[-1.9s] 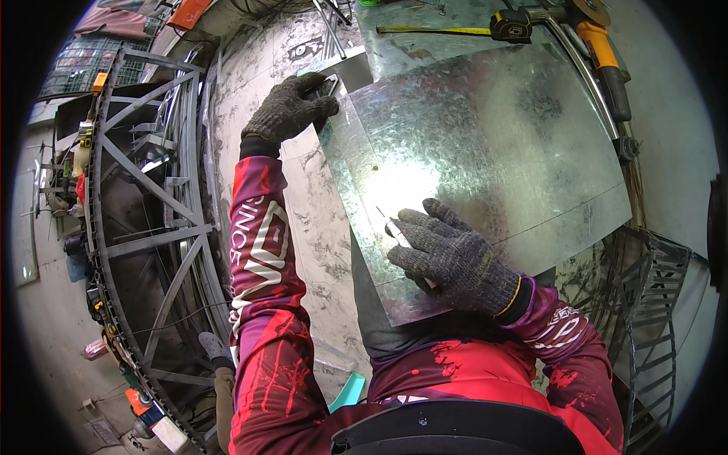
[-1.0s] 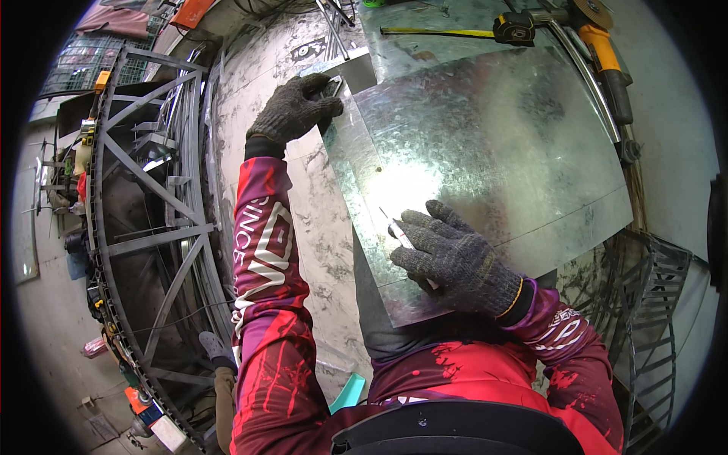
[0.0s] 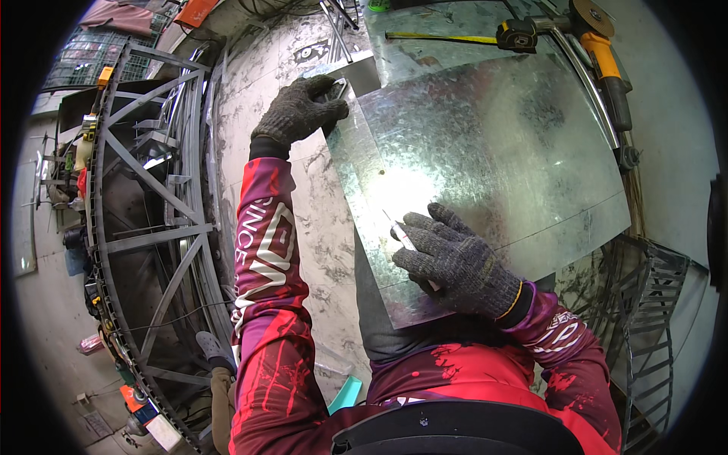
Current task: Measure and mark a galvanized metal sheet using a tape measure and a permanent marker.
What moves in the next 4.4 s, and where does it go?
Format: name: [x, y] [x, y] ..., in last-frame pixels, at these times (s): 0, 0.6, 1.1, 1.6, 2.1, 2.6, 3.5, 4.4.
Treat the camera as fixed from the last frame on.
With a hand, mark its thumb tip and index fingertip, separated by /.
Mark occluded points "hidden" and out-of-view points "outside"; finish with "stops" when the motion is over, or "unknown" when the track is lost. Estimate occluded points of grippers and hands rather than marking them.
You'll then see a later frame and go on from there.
white permanent marker: [411, 249] [412, 249] [413, 249] [420, 245] [434, 95] [390, 113] [390, 119] [419, 170]
right hand: [425, 280]/[401, 256] [425, 279]/[402, 256] [425, 276]/[401, 255] [423, 274]/[404, 253] [409, 100]/[407, 82] [378, 116]/[383, 101] [381, 120]/[383, 109] [412, 175]/[411, 157]

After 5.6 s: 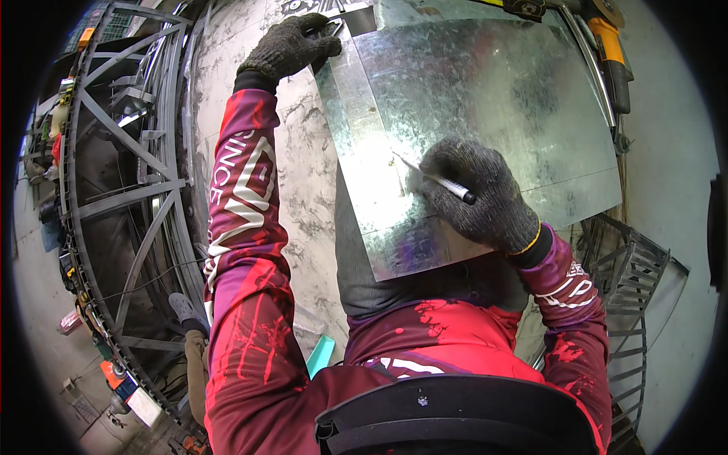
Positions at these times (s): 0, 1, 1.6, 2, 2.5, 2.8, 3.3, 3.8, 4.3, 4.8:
galvanized metal sheet: [475, 134] [475, 134] [475, 134] [479, 123] [478, 102] [476, 107] [475, 114] [472, 117] [474, 100] [474, 100]
steel try square: [351, 82] [348, 80] [343, 80] [168, 95] [393, 205] [373, 183] [373, 188] [387, 182] [386, 164] [389, 167]
white permanent marker: [439, 181] [446, 215] [478, 196] [474, 195] [461, 161] [467, 165] [474, 184] [465, 184] [444, 171] [458, 162]
left hand: [336, 43]/[325, 22] [337, 44]/[328, 25] [331, 40]/[321, 22] [174, 143]/[167, 118] [390, 266]/[392, 225] [380, 247]/[374, 193] [382, 238]/[356, 167] [384, 193]/[369, 177] [387, 177]/[359, 169] [365, 229]/[339, 218]
right hand: [426, 186]/[429, 171] [438, 221]/[437, 204] [466, 236]/[462, 206] [470, 225]/[463, 206] [459, 190]/[449, 167] [464, 200]/[454, 178] [464, 213]/[458, 187] [457, 213]/[449, 184] [434, 215]/[433, 175] [446, 200]/[446, 164]

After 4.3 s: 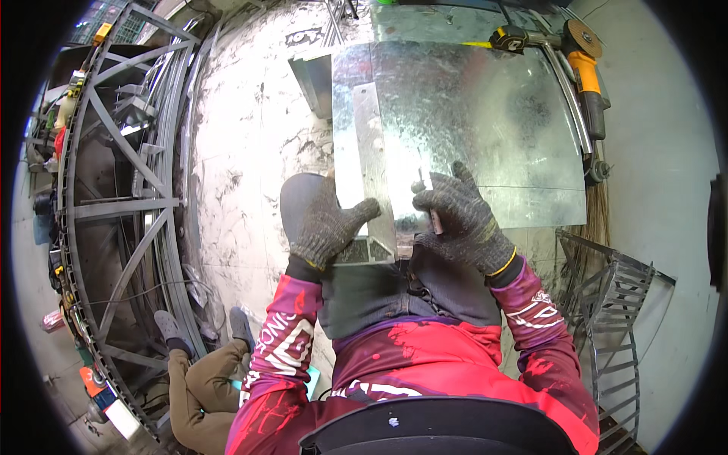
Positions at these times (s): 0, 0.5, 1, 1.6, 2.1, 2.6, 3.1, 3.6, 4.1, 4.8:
steel try square: [377, 191] [380, 193] [391, 191] [376, 199] stops
white permanent marker: [431, 198] [444, 189] [430, 158] [461, 157] [462, 156] [454, 163] [454, 168] stops
left hand: [378, 203]/[351, 195] [355, 250]/[331, 240] [372, 235]/[390, 236] [374, 261]/[365, 238] [374, 255]/[363, 235] [362, 241]/[371, 240] [369, 251]/[367, 235] [379, 257]/[361, 230] [376, 257]/[361, 234] [376, 260]/[353, 232]
right hand: [421, 240]/[421, 201] [432, 225]/[432, 191] [418, 189]/[415, 164] [462, 156]/[451, 141] [460, 155]/[452, 140] [448, 168]/[436, 151] [444, 172]/[434, 157] stops

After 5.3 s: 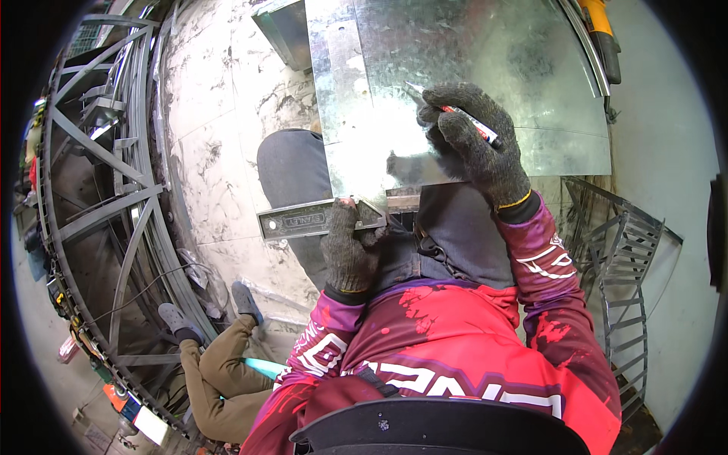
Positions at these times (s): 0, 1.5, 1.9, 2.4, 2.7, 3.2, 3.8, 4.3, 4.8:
white permanent marker: [455, 115] [457, 112] [455, 115] [426, 140] [422, 136] [424, 136] [416, 138] [416, 138] [414, 145]
left hand: [371, 218]/[356, 196] [369, 216]/[357, 194] [372, 216]/[359, 195] [370, 216]/[358, 191] [385, 220]/[361, 190] stops
right hand: [437, 121]/[428, 99] [440, 118]/[431, 97] [438, 122]/[430, 101] [404, 142]/[406, 118] [405, 137]/[406, 115] [406, 139]/[407, 118] [400, 142]/[402, 120] [398, 141]/[400, 119] [395, 148]/[395, 127]

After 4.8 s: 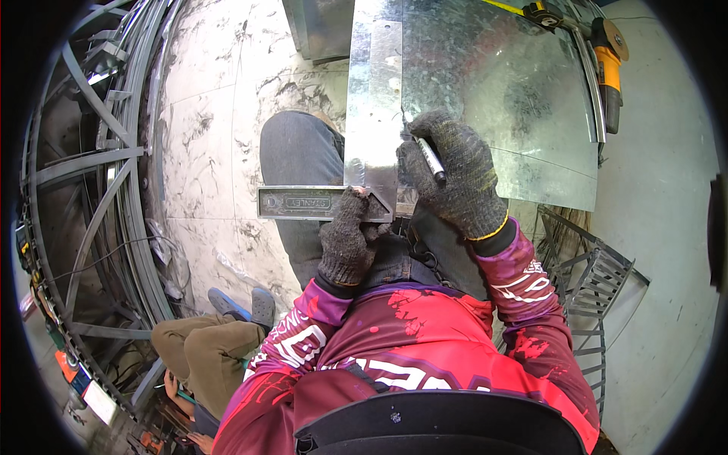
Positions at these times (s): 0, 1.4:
white permanent marker: [427, 152] [447, 137]
right hand: [408, 151]/[412, 132] [430, 140]/[433, 123]

